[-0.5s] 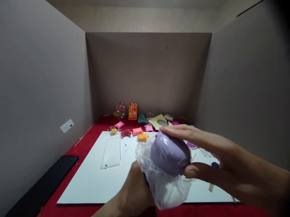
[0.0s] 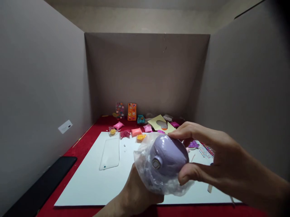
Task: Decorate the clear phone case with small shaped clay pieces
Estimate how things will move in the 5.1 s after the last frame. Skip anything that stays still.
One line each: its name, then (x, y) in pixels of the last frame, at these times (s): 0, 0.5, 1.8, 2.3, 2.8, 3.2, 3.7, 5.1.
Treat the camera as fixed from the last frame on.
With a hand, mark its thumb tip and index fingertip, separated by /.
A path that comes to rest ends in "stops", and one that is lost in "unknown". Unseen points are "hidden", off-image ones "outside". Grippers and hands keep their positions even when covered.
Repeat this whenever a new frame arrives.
purple water bottle: (166, 162) (163, 158) hidden hidden (83, 121) stops
crumpled clear plastic bag: (156, 178) hidden hidden hidden (76, 118) stops
right hand: (180, 171)/(171, 136) (165, 170)/(163, 132) (172, 149)/(169, 142) (172, 155)/(168, 151) (173, 156)/(170, 157) (169, 142)/(169, 153) (177, 143)/(175, 144) (173, 154)/(174, 152)

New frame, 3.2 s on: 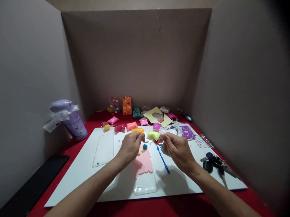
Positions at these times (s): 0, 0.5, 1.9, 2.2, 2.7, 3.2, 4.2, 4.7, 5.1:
teal clay packet: (162, 148) (162, 148) (167, 144) (166, 141) (157, 149) (157, 150) (157, 150) (156, 151) (155, 151)
left hand: (143, 135)/(144, 143) (138, 143)/(140, 144) (136, 137)/(137, 138) (138, 139)/(140, 140) (149, 151)/(154, 147) (150, 152)/(150, 155) (149, 151)/(150, 155) (150, 149)/(149, 154) (149, 152)/(151, 155)
right hand: (163, 136)/(163, 148) (172, 136)/(170, 137) (169, 147)/(169, 145) (168, 144)/(166, 141) (159, 153)/(155, 150) (159, 155)/(154, 152) (159, 157)/(153, 150) stops

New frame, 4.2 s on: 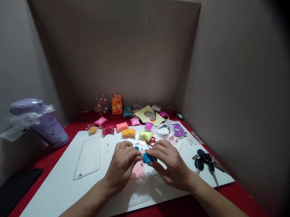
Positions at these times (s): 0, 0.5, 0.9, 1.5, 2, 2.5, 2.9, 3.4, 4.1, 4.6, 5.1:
teal clay packet: (149, 157) (147, 159) (146, 159) (148, 157) (149, 156) (148, 156) (153, 148) (162, 143) (163, 146) stops
small teal clay piece: hidden hidden hidden hidden hidden (137, 152) (130, 145) (133, 147) (139, 154) (142, 160) (143, 158)
left hand: (140, 156)/(141, 160) (140, 154)/(140, 160) (140, 157)/(142, 161) (140, 154)/(139, 160) (141, 151)/(140, 157) (141, 153)/(139, 153) (135, 146)/(134, 149) (137, 148)/(136, 151) (141, 157)/(141, 158) (143, 162)/(146, 163) (143, 158)/(145, 160)
right hand: (151, 162)/(145, 155) (150, 163)/(145, 154) (149, 162)/(144, 155) (151, 161)/(145, 153) (151, 160)/(146, 153) (152, 160)/(146, 153) (156, 151)/(151, 143) (161, 143)/(161, 142) (150, 156)/(145, 153) (147, 161)/(141, 160) (149, 158)/(147, 160)

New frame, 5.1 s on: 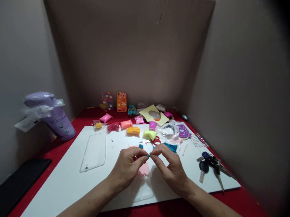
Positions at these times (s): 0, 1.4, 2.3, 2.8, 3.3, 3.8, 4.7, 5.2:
left hand: (148, 156)/(150, 158) (147, 153)/(146, 164) (147, 153)/(149, 159) (147, 153)/(147, 162) (149, 157)/(149, 161) (149, 156)/(149, 162) (147, 152)/(147, 158) (147, 150)/(149, 153)
right hand: (154, 156)/(152, 158) (154, 157)/(149, 156) (154, 157)/(151, 161) (154, 158)/(151, 155) (154, 157)/(153, 161) (153, 157)/(152, 162) (156, 152)/(151, 147) (155, 155)/(154, 162)

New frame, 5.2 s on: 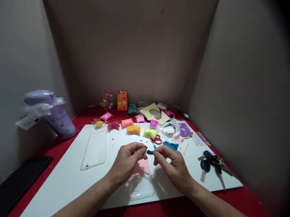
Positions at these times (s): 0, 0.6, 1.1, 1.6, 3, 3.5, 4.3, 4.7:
left hand: (147, 149)/(150, 151) (149, 152)/(149, 158) (150, 153)/(149, 159) (150, 151)/(150, 155) (146, 155)/(152, 154) (148, 154)/(150, 151) (134, 146)/(135, 148) (129, 154)/(130, 154)
right hand: (156, 153)/(154, 160) (154, 156)/(151, 155) (156, 154)/(152, 156) (154, 154)/(154, 161) (154, 150)/(153, 159) (154, 153)/(153, 159) (157, 150)/(156, 153) (157, 150)/(155, 155)

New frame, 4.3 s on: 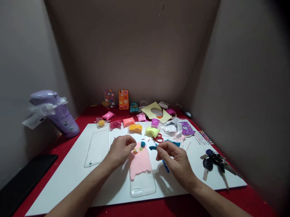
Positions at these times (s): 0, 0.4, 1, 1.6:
small teal clay piece: (153, 148) (152, 148) (147, 156) (149, 151)
small yellow-orange clay shape: (135, 152) (136, 151) (138, 151) (144, 146)
left hand: (135, 144)/(137, 147) (131, 152)/(132, 152) (132, 152)/(134, 154) (146, 148)/(142, 151)
right hand: (159, 148)/(157, 152) (158, 148)/(157, 153) (153, 154)/(152, 160) (153, 151)/(153, 156)

